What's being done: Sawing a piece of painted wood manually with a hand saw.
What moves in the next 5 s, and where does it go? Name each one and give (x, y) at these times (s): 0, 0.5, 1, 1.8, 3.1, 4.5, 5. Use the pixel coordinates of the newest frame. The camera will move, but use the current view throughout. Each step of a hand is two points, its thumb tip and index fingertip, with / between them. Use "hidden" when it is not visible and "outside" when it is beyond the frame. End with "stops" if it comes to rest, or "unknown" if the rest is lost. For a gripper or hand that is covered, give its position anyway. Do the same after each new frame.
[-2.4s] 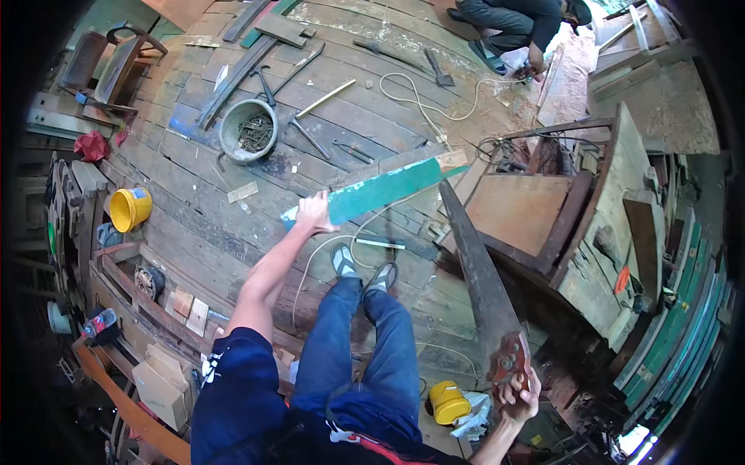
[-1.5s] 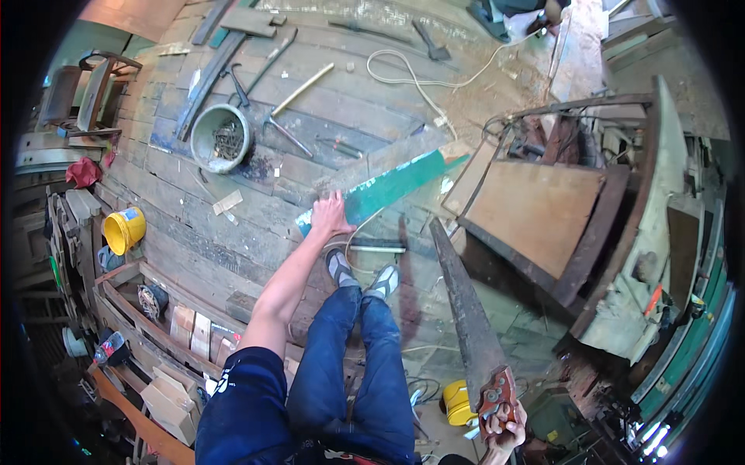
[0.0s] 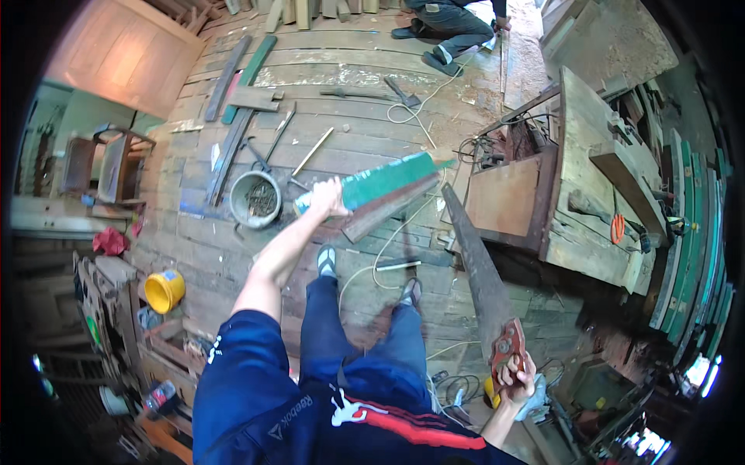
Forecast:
green painted wooden plank: (375, 184) (374, 213) (355, 214) (364, 201) (367, 218) (344, 222) (343, 222)
hand saw with red-brown handle: (489, 295) (438, 294) (439, 307) (417, 289) (404, 293) (409, 220) (377, 181)
left hand: (349, 215)/(333, 177) (341, 223)/(345, 197) (311, 225)/(313, 200) (329, 226)/(325, 201) (344, 228)/(352, 205) (320, 235)/(317, 218) (325, 239)/(315, 219)
right hand: (522, 372)/(518, 361) (454, 365)/(455, 356) (455, 366)/(454, 358) (447, 345)/(443, 339) (430, 345)/(426, 332) (437, 253)/(443, 253) (400, 193)/(406, 187)

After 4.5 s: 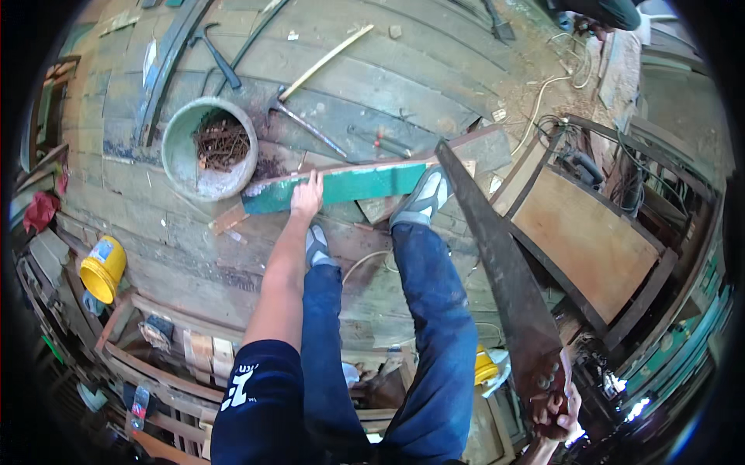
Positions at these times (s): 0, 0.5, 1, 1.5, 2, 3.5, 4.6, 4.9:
green painted wooden plank: (361, 185) (360, 188) (355, 186) (355, 184) (357, 183) (342, 195) (347, 192) (355, 172)
hand saw with red-brown handle: (514, 291) (497, 216) (381, 233) (380, 240) (378, 244) (393, 262) (372, 259) (377, 258)
left hand: (321, 201)/(318, 173) (329, 211)/(315, 176) (329, 177)/(314, 161) (335, 186)/(319, 164) (330, 174)/(318, 167) (322, 187)/(299, 181) (342, 175)/(325, 166) (340, 162)/(324, 152)
right hand: (563, 412)/(560, 393) (572, 332)/(562, 284) (393, 298)/(400, 295) (393, 297)/(395, 299) (382, 314)/(384, 316) (414, 305)/(412, 307) (381, 301)/(382, 300) (388, 301)/(389, 299)

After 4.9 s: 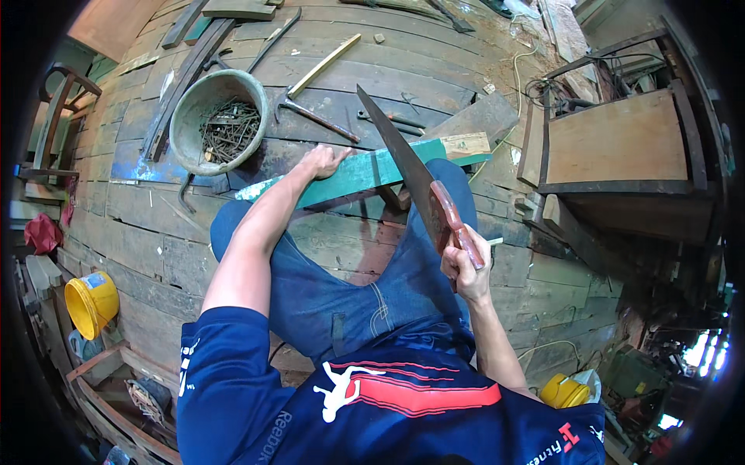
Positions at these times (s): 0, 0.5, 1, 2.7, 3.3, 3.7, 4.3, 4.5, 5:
green painted wooden plank: (365, 172) (358, 178) (362, 174) (348, 171) stops
hand saw with red-brown handle: (417, 180) (395, 171) (394, 171) (362, 162) (364, 163) (360, 160) (356, 158) (366, 172) (364, 168)
left hand: (348, 157)/(329, 159) (331, 163)/(330, 157) (347, 152)/(330, 164) (330, 149)/(316, 156) (335, 141)/(321, 151) stops
right hand: (450, 248)/(450, 248) (432, 231)/(438, 235) (426, 231)/(429, 235) (380, 225)/(381, 224) (381, 231)/(382, 227) (367, 222)/(370, 220) (363, 219)/(367, 216) (388, 237)/(389, 236) (384, 232)/(385, 232)

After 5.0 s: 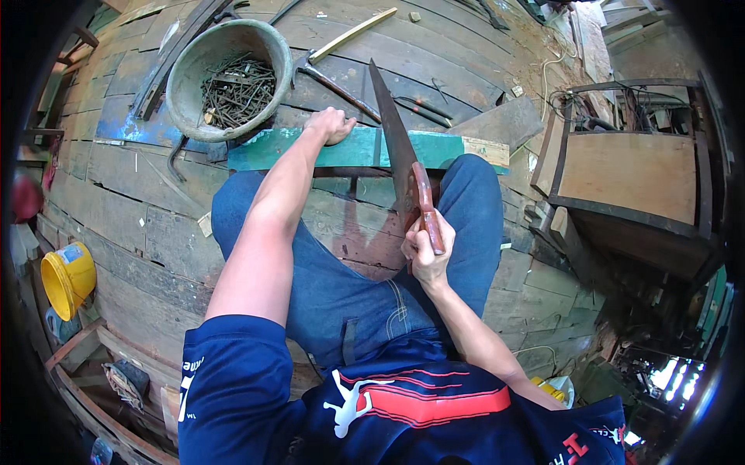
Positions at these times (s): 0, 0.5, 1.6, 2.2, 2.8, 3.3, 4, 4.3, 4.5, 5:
hand saw with red-brown handle: (402, 157) (403, 157) (405, 154) (400, 154) (403, 152) (400, 143) (399, 143) (399, 150) (396, 134) (396, 158)
right hand: (416, 231)/(416, 230) (415, 232)/(414, 229) (411, 223)/(411, 222) (408, 224)/(408, 220) (409, 223)/(408, 223) (402, 208)/(405, 209) (402, 206)/(402, 207) (404, 217)/(402, 212) (398, 202)/(399, 200) (400, 226)/(402, 216)

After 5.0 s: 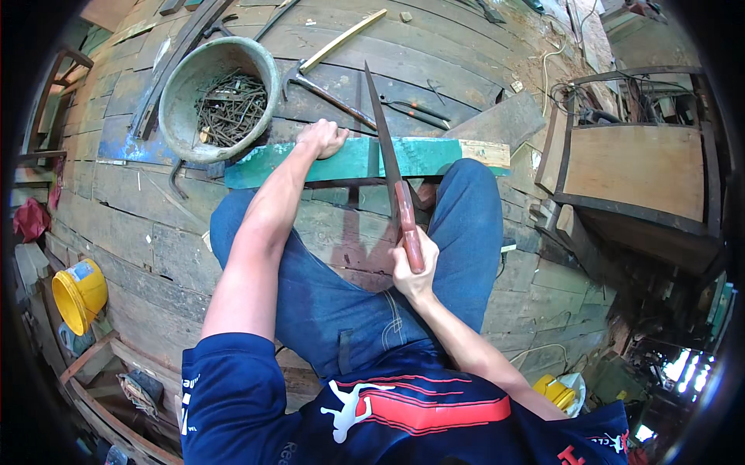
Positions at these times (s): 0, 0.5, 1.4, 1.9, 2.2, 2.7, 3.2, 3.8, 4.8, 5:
hand saw with red-brown handle: (391, 169) (392, 139) (391, 162) (412, 162) (408, 162) (428, 162) (403, 169) (396, 164) (394, 182) (392, 138)
right hand: (398, 238)/(399, 228) (396, 208)/(399, 210) (401, 231)/(404, 236) (422, 233)/(423, 241) (421, 235)/(422, 242) (432, 241)/(437, 248) (408, 246)/(413, 249) (398, 231)/(400, 233) (396, 245)/(401, 245) (388, 212)/(394, 212)

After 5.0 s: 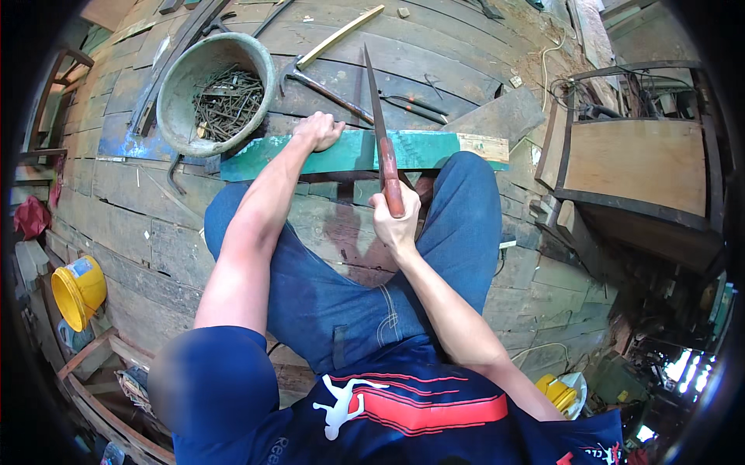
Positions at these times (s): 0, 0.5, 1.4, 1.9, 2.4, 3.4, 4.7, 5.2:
green painted wooden plank: (362, 151) (357, 152) (379, 153) (404, 149) (400, 152) (399, 149) (398, 144) (386, 148)
hand saw with red-brown handle: (381, 131) (383, 170) (401, 143) (466, 150) (447, 146) (435, 146) (428, 147) (413, 144)
left hand: (342, 126)/(326, 129) (342, 125)/(325, 128) (374, 124)/(354, 127) (388, 119)/(366, 126) (381, 125)/(363, 131) (381, 119)/(364, 127) (381, 119)/(362, 126) (361, 124)/(342, 126)
right hand: (379, 206)/(385, 206) (388, 246)/(392, 243) (406, 211)/(412, 216) (461, 212)/(461, 219) (451, 222)/(456, 230) (436, 205)/(437, 209) (433, 207)/(430, 209) (418, 204)/(412, 208)

